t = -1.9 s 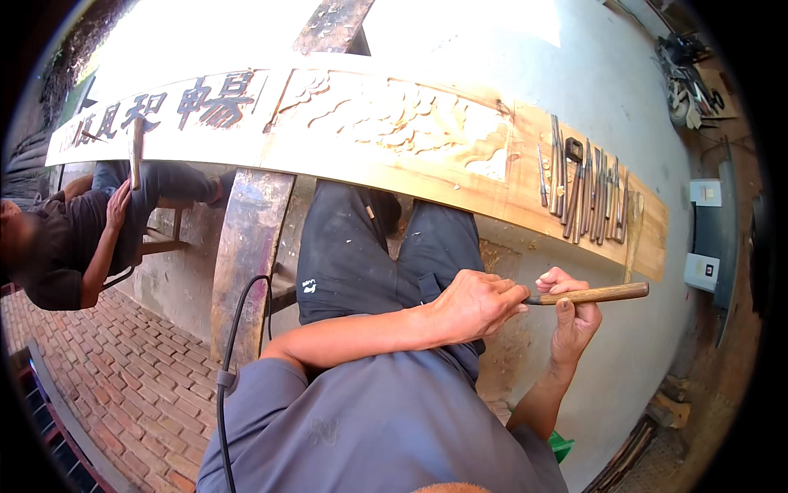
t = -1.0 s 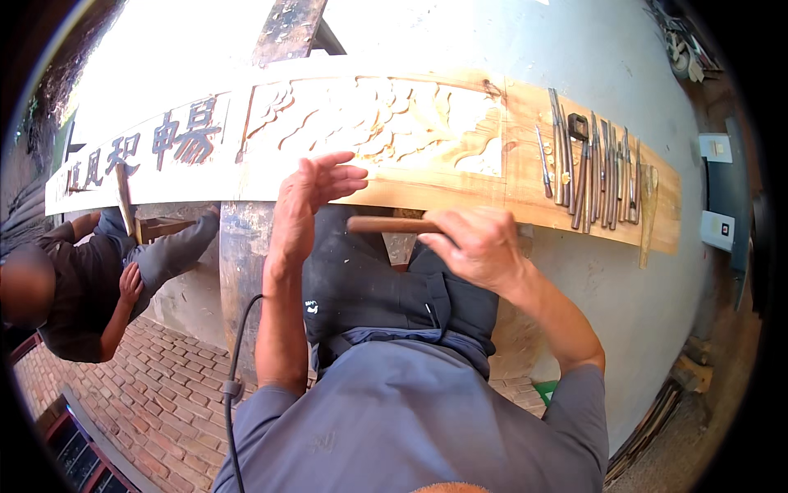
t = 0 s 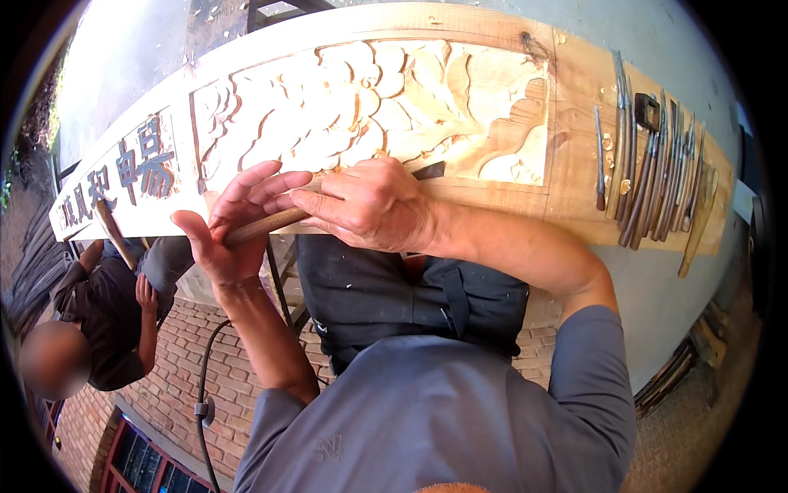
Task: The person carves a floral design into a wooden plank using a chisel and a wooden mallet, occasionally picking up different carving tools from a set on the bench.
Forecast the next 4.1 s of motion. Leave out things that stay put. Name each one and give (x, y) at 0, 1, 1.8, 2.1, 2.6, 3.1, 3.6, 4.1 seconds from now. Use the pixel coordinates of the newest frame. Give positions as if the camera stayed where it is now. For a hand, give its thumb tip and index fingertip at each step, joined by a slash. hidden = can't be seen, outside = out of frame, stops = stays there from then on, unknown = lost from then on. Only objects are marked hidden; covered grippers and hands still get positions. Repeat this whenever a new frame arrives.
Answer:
wide flat chisel with wooden handle: (335, 205) (355, 201) (343, 204) (348, 202) (356, 210) (366, 210) (369, 215) (390, 251)
left hand: (161, 222)/(275, 163) (171, 204)/(310, 166) (169, 205)/(297, 171) (174, 203)/(303, 173) (177, 235)/(311, 190) (177, 233)/(324, 186) (247, 259)/(331, 193) (318, 340)/(351, 257)
right hand: (314, 219)/(297, 200) (334, 210)/(327, 190) (323, 217)/(301, 192) (326, 216)/(307, 192) (329, 227)/(316, 203) (335, 230)/(328, 197) (343, 230)/(351, 207) (375, 294)/(389, 265)

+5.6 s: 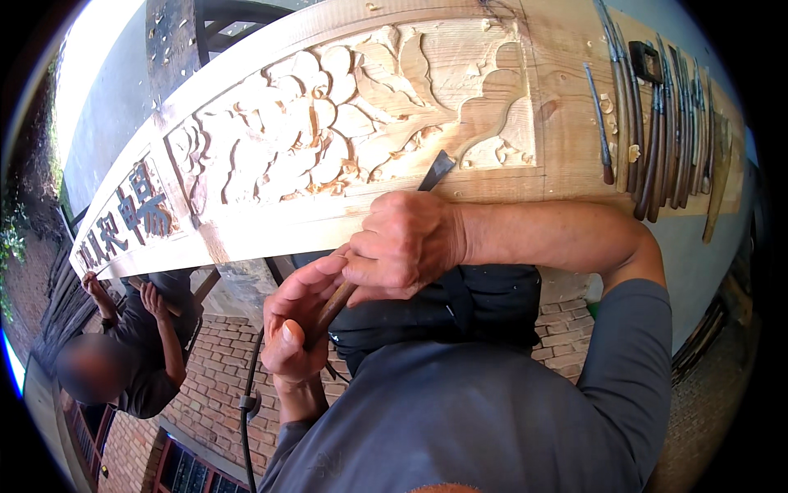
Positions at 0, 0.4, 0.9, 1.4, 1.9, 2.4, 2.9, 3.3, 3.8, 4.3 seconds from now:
wide flat chisel with wooden handle: (376, 251) (380, 255) (376, 233) (370, 205) (375, 262) (375, 255) (377, 242) (375, 234) (381, 207) (379, 260)
left hand: (287, 331)/(332, 256) (297, 342)/(336, 267) (272, 298)/(328, 231) (253, 254)/(319, 174) (308, 373)/(340, 290) (296, 351)/(332, 276) (289, 330)/(324, 253) (285, 321)/(323, 244) (281, 277)/(323, 209) (314, 350)/(337, 289)
right hand: (362, 295)/(371, 263) (363, 309)/(375, 274) (351, 285)/(367, 248) (335, 245)/(358, 213) (359, 312)/(370, 277) (360, 306)/(376, 271) (358, 291)/(377, 255) (354, 283)/(374, 246) (346, 250)/(371, 222) (369, 306)/(383, 276)

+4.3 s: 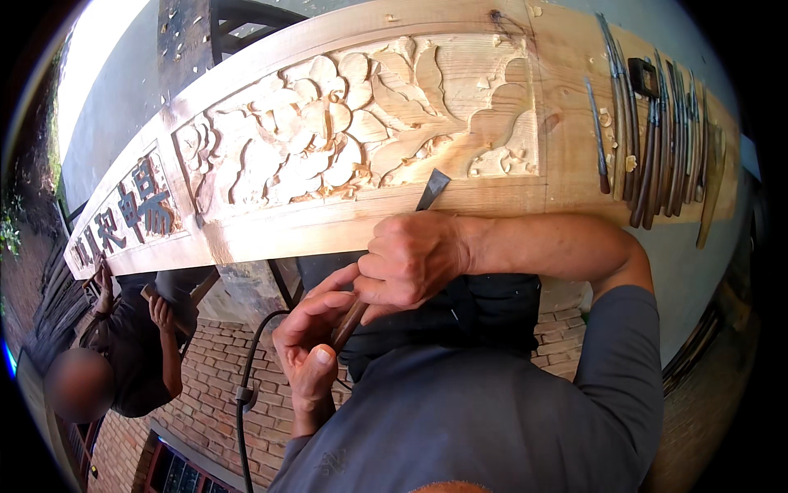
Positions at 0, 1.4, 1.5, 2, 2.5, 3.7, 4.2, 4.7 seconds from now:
wide flat chisel with wooden handle: (387, 264) (390, 248) (388, 249) (378, 239) (376, 230) (462, 341) (463, 403) (457, 423)
left hand: (325, 352)/(345, 292) (311, 340)/(339, 276) (303, 337)/(336, 271) (283, 307)/(332, 250) (277, 280)/(328, 240) (510, 237)/(514, 185) (388, 473)/(419, 432) outside
right hand: (374, 310)/(390, 280) (370, 299)/(389, 264) (369, 300)/(388, 263) (365, 279)/(378, 245) (352, 272)/(377, 238) (440, 348)/(474, 322) (447, 408)/(474, 387) (442, 431)/(465, 411)

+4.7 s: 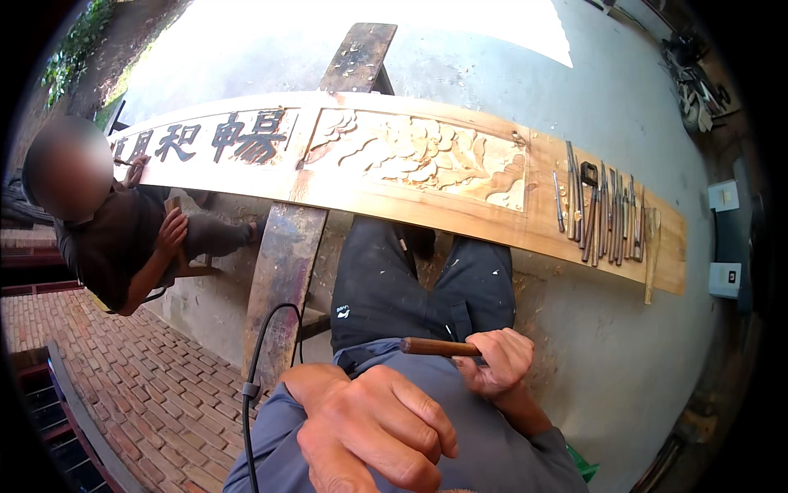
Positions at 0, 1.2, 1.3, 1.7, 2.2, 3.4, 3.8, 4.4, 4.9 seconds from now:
wide flat chisel with wooden handle: (465, 350) (649, 207) (654, 190) (631, 163) (643, 156) (618, 146) (554, 127) (541, 127) (535, 126)
right hand: (452, 354)/(473, 340) (657, 198)/(653, 194) (657, 182)/(654, 180) (633, 153)/(631, 153) (646, 142)/(646, 144) (635, 125)/(621, 122) (569, 106)/(556, 104) (558, 104)/(547, 106) (552, 98)/(542, 101)

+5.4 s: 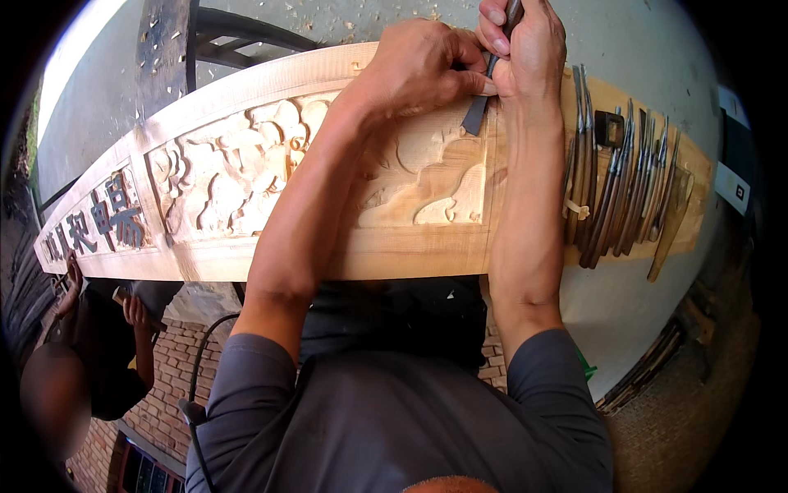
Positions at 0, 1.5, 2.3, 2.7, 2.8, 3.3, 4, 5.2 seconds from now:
wide flat chisel with wooden handle: (504, 39) (498, 34) (487, 35) (486, 38) (486, 39) (499, 42) (525, 36) (496, 34)
left hand: (490, 85)/(475, 73) (487, 86)/(470, 82) (477, 89)/(452, 82) (475, 101)/(458, 92) (477, 102)/(458, 93) (482, 102)/(463, 89) (503, 74)/(491, 71) (486, 75)/(477, 73)

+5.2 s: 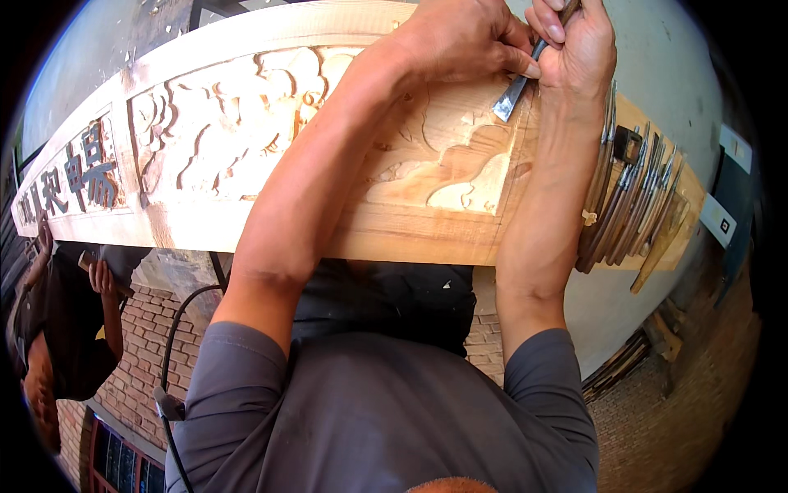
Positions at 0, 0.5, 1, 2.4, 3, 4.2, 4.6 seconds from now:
wide flat chisel with wooden handle: (550, 33) (589, 59) (728, 355) (392, 147) (385, 140) (380, 140) (387, 122)
left hand: (533, 70)/(521, 65) (544, 72)/(527, 73) (613, 273)/(606, 243) (455, 249)/(452, 116) (442, 235)/(437, 111) (436, 223)/(435, 114) (444, 213)/(440, 98)

